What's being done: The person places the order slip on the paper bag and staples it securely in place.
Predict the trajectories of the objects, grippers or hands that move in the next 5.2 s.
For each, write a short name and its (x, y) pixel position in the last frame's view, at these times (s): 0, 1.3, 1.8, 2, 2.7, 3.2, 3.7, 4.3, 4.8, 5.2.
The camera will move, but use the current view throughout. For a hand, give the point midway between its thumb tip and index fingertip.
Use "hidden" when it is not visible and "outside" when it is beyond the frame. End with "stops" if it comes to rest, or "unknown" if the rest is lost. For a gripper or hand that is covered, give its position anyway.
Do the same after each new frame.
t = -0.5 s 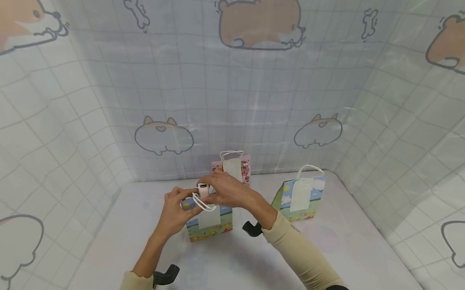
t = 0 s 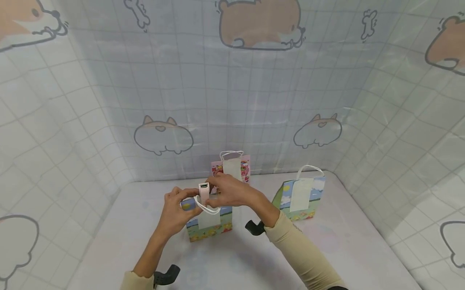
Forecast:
pink stapler: (204, 192) (203, 194) (204, 194) (203, 193) (204, 189) (213, 175) (218, 176) (223, 186) (225, 206) (221, 226)
blue and green paper bag with order slip: (209, 219) (208, 220) (208, 220) (208, 220) (208, 218) (204, 217) (196, 216) (189, 210) (184, 205) (183, 202)
left hand: (194, 202) (195, 201) (195, 202) (195, 202) (189, 205) (183, 206) (174, 205) (165, 203) (160, 198) (159, 194)
right hand: (198, 199) (197, 201) (197, 202) (197, 200) (197, 195) (203, 181) (209, 182) (214, 192) (215, 210) (213, 229)

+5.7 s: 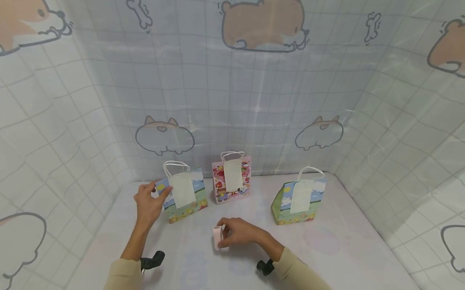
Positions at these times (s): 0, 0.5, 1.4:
blue and green paper bag with order slip: (182, 195) (179, 189) (177, 186)
right hand: (211, 239) (210, 238) (215, 228)

